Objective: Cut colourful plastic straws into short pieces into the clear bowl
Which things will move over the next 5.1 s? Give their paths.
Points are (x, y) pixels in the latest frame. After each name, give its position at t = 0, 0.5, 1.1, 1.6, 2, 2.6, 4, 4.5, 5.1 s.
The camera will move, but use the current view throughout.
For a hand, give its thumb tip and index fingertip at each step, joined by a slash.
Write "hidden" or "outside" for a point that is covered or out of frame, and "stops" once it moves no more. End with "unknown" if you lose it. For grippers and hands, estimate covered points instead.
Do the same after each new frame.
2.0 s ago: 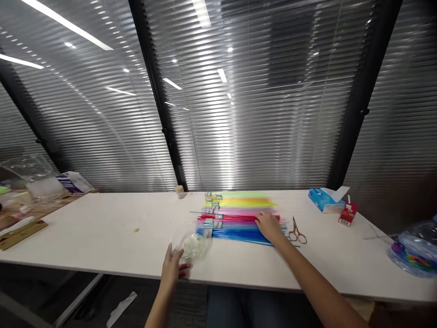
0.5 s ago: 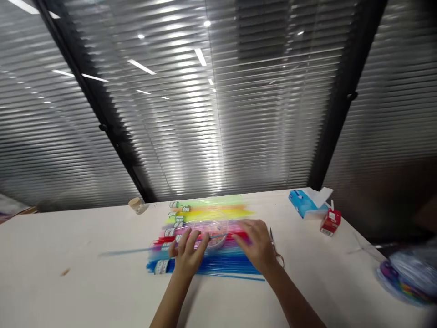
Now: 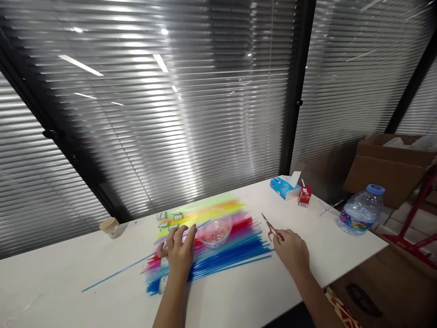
rose-gold scissors: (272, 229) (272, 228) (273, 225) (269, 224) (270, 226) (277, 230) (221, 230) (229, 240) (229, 237)
single blue plastic straw: (150, 256) (162, 251) (166, 251) (164, 259) (161, 289) outside (151, 252) (150, 260) (157, 254)
left hand: (192, 229)/(194, 226) (199, 229)/(200, 226) (197, 231)/(199, 226) (195, 231)/(196, 227) (196, 250)/(196, 243) (184, 303)/(182, 291) (191, 230)/(194, 227) (200, 232)/(201, 229) (207, 235)/(209, 230)
right hand: (277, 236)/(277, 237) (282, 232)/(281, 235) (279, 230)/(280, 234) (278, 228)/(278, 231) (280, 229)/(281, 230) (285, 236)/(285, 238) (224, 233)/(231, 253) (228, 239)/(234, 263) (226, 238)/(236, 261)

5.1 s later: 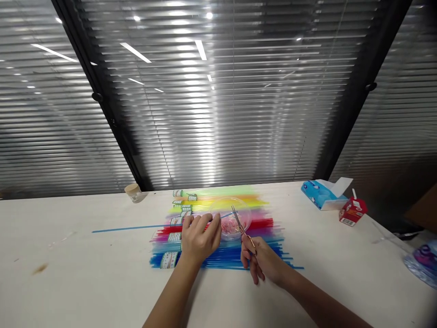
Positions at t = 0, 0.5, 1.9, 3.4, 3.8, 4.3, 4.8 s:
left hand: (218, 221)/(221, 216) (219, 221)/(222, 217) (221, 222)/(224, 217) (225, 223)/(226, 219) (225, 222)/(227, 219) (226, 223)/(228, 219) (228, 224)/(230, 220)
right hand: (240, 231)/(246, 260) (240, 231)/(247, 260) (243, 233)/(252, 266) stops

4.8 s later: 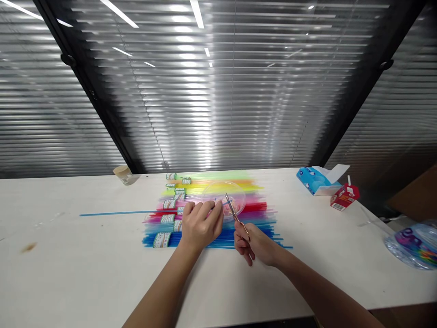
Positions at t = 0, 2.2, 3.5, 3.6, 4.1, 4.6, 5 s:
rose-gold scissors: (236, 218) (256, 220) (240, 219) (240, 219) (242, 222) (242, 225) (242, 226)
single blue plastic straw: (156, 211) (186, 216) (166, 215) (166, 215) (169, 214) (174, 211) (179, 215)
left hand: (221, 207)/(223, 204) (212, 212)/(213, 195) (219, 209)/(221, 210) stops
right hand: (233, 219)/(244, 247) (237, 234)/(241, 243) (232, 222)/(246, 251) (232, 222)/(246, 251) (229, 229)/(250, 250) (227, 238)/(255, 248) (227, 236)/(252, 247)

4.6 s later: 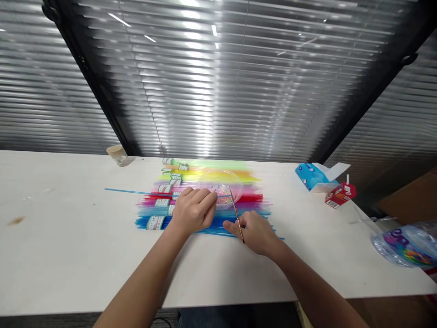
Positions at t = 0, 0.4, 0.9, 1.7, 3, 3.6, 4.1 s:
single blue plastic straw: (167, 195) (172, 199) (173, 208) (168, 212) (166, 213) (168, 210) (165, 209)

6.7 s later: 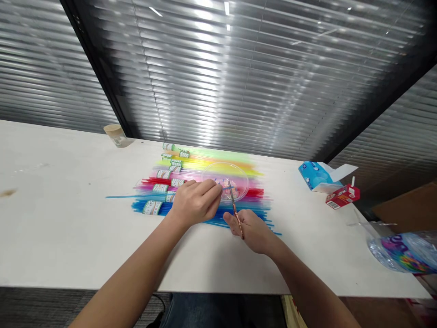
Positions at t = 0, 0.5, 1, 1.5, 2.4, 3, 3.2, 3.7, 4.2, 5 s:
rose-gold scissors: (235, 209) (237, 204) (238, 204) (237, 204) (238, 208) (243, 204) (241, 205) (240, 208) (252, 206) (238, 211)
single blue plastic straw: (168, 193) (168, 190) (167, 189) (165, 190) (172, 188) (172, 189) (172, 189) (180, 191) (183, 191) (179, 192)
right hand: (219, 217)/(242, 232) (225, 209)/(241, 232) (224, 212)/(243, 232) (224, 211)/(242, 233) (221, 215)/(243, 235) (228, 209)/(245, 230) (229, 209)/(246, 229) (241, 215)/(250, 241) (247, 217)/(250, 242) (227, 225)/(243, 235)

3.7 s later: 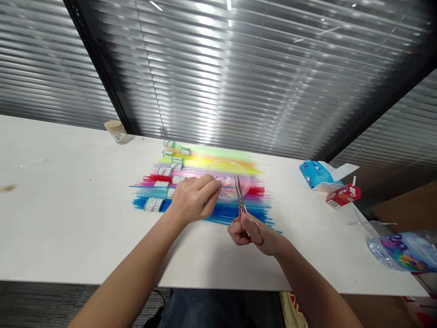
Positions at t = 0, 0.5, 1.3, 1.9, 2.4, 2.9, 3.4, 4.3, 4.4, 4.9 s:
rose-gold scissors: (242, 205) (253, 203) (239, 208) (237, 208) (237, 207) (237, 205) (237, 206) (236, 207) (236, 207) (238, 203)
single blue plastic straw: (181, 188) (184, 188) (180, 189) (177, 190) (174, 189) (172, 190) (170, 191) (174, 190) (174, 190) (173, 186)
right hand: (242, 213)/(251, 239) (249, 214)/(251, 239) (229, 222)/(244, 232) (218, 218)/(244, 229) (223, 214)/(243, 232) (225, 210)/(243, 235) (224, 210)/(242, 234) (221, 214)/(242, 235) (222, 214)/(242, 235) (224, 211)/(242, 234)

